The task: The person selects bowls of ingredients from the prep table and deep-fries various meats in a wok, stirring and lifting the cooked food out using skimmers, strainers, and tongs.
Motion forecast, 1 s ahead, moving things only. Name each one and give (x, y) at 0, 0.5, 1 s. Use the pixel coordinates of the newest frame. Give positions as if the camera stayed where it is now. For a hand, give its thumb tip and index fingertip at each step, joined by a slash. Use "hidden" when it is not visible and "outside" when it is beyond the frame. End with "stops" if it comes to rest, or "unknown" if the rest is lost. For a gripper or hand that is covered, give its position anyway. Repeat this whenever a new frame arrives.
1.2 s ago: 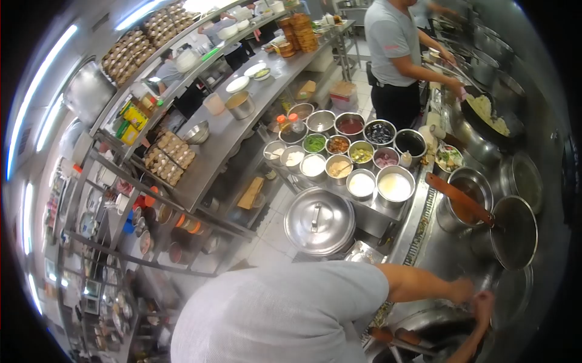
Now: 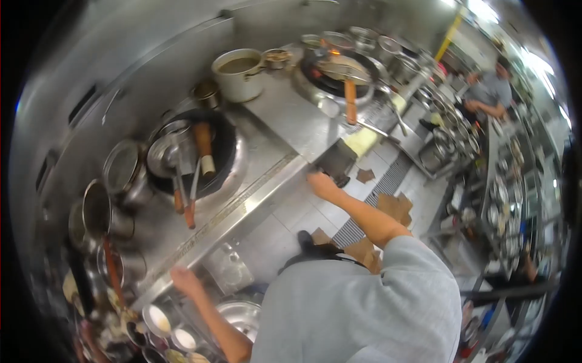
left hand: (181, 264)/(180, 266) (406, 143)/(399, 143) (366, 197)/(367, 186)
right hand: (312, 182)/(311, 182) (409, 137)/(403, 142) (401, 264)/(402, 264)

